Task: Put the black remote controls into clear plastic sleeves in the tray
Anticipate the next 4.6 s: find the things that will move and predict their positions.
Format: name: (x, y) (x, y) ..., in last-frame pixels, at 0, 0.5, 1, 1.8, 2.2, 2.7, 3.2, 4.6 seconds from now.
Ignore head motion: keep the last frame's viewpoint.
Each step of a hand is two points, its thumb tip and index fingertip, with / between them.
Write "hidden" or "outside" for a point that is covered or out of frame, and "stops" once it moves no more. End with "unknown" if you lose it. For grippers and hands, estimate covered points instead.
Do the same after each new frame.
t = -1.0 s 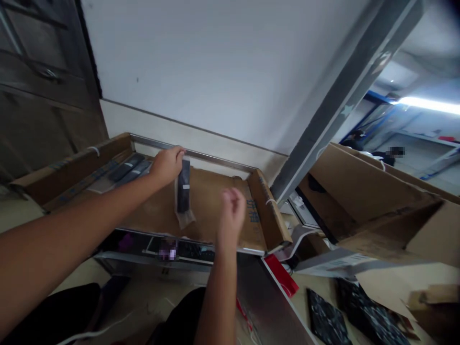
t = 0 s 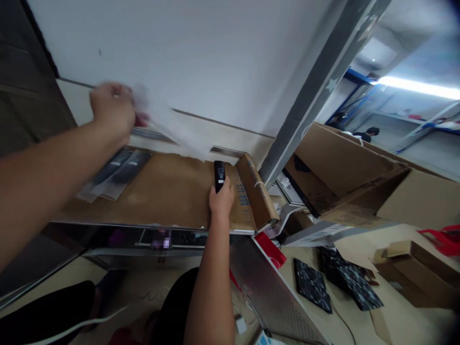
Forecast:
black remote control with white label: (220, 179) (232, 183) stops
clear plastic sleeve: (170, 128) (172, 195) (171, 187) (186, 183) (188, 184) (190, 183) (189, 187) (191, 184)
black remote control with white label: (129, 168) (129, 168) (129, 168) (129, 168) (129, 168) (129, 168) (129, 168) (141, 183)
clear plastic sleeve: (124, 175) (124, 175) (124, 175) (124, 175) (124, 175) (124, 175) (124, 175) (134, 192)
left hand: (127, 77)/(150, 109) (160, 167)/(162, 162) (163, 165)/(166, 160) (183, 173)/(184, 165) (185, 173)/(185, 163) (184, 175)/(187, 165) (185, 173)/(187, 163) (156, 187)/(140, 168)
right hand: (214, 188)/(224, 176) (234, 192)/(233, 181) (182, 189)/(184, 186) (180, 195)/(193, 185) (179, 198)/(193, 187) (172, 190)/(185, 179) (176, 208)/(194, 198) (170, 192)/(168, 199)

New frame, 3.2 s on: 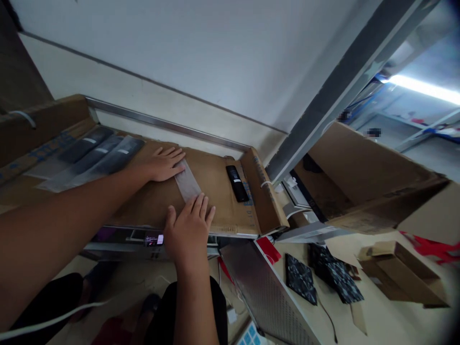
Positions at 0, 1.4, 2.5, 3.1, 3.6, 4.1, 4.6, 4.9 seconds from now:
black remote control with white label: (121, 154) (132, 180) (165, 171) (161, 167) (155, 174) (172, 171) (181, 177) (223, 166)
clear plastic sleeve: (114, 162) (123, 193) (164, 192) (159, 170) (132, 186) (167, 161) (66, 61) (122, 192)
left hand: (184, 166)/(186, 154) (150, 181)/(132, 157) (151, 125)/(160, 144) (146, 142)/(154, 152) (138, 129)/(158, 140) (169, 109)/(178, 127) outside/(42, 21) (117, 148)/(125, 149)
right hand: (172, 208)/(193, 196) (166, 189)/(164, 197) (145, 206)/(159, 198) (146, 200)/(160, 199) (149, 204)/(157, 198) (155, 192)/(166, 187) (167, 193)/(183, 177) (220, 182)/(231, 162)

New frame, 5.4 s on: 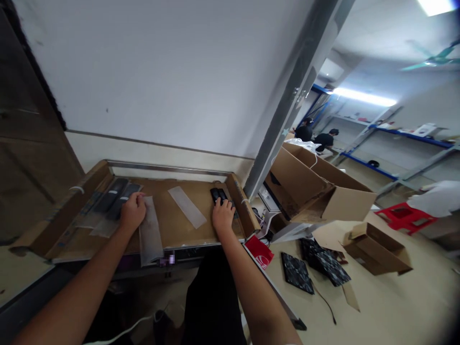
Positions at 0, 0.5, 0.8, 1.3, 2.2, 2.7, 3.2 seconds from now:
clear plastic sleeve: (150, 230) (149, 230) (149, 231) (150, 231) (148, 232) (154, 230) (160, 227)
right hand: (218, 206)/(220, 199) (221, 203)/(220, 202) (219, 206)/(222, 202) (221, 210)/(220, 204) (177, 232)/(176, 235) (172, 275)/(172, 273) (173, 245)/(173, 252)

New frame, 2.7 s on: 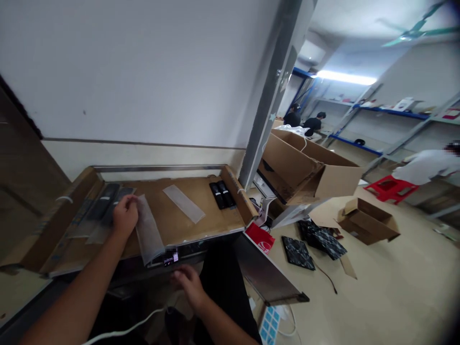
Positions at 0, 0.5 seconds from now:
right hand: (177, 271)/(177, 270) (174, 242)/(174, 249)

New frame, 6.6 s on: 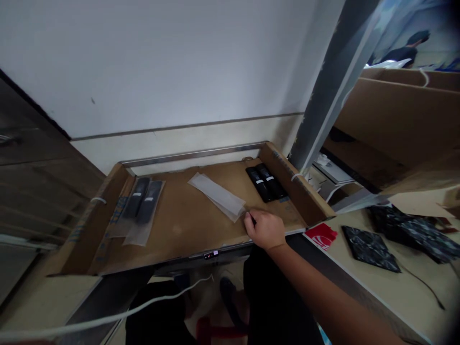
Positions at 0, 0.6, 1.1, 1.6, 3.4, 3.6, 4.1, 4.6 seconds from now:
clear plastic sleeve: (217, 194) (217, 194) (222, 197) (218, 193) (219, 185) stops
right hand: (247, 215)/(251, 223) (248, 215)/(251, 223) (248, 215)/(251, 224) (244, 216)/(248, 226) (164, 222)/(178, 217) (168, 204)/(185, 205) (168, 201)/(184, 203) (176, 194)/(187, 199)

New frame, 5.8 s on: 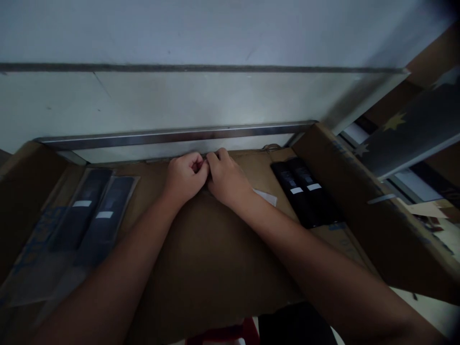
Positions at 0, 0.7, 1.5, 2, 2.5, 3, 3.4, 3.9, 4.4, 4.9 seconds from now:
clear plastic sleeve: hidden hidden hidden (226, 209) (227, 213) (217, 218) (216, 219) (217, 221) (211, 214) (211, 214)
clear plastic sleeve: (260, 197) (260, 197) (260, 197) (226, 206) (228, 210) (219, 215) (219, 216) (220, 218) (213, 212) (213, 212)
black remote in clear sleeve: (104, 218) (104, 218) (104, 218) (104, 218) (104, 218) (104, 218) (104, 218) (104, 218) (122, 218) (141, 219)
left hand: (206, 165)/(201, 172) (206, 167)/(208, 161) (190, 162)/(197, 150) (190, 159)/(198, 152) (189, 163)/(199, 156) (192, 166)/(201, 162) (192, 166)/(201, 162) (192, 166)/(203, 162) (144, 176)/(133, 175) (167, 178)/(159, 166)
right hand: (215, 171)/(208, 164) (206, 166)/(198, 156) (209, 173)/(202, 170) (206, 176)/(190, 157) (208, 180)/(206, 178) (210, 174)/(207, 172) (207, 174)/(207, 176) (206, 177)/(209, 183) (204, 178)/(209, 183) (198, 175)/(203, 180)

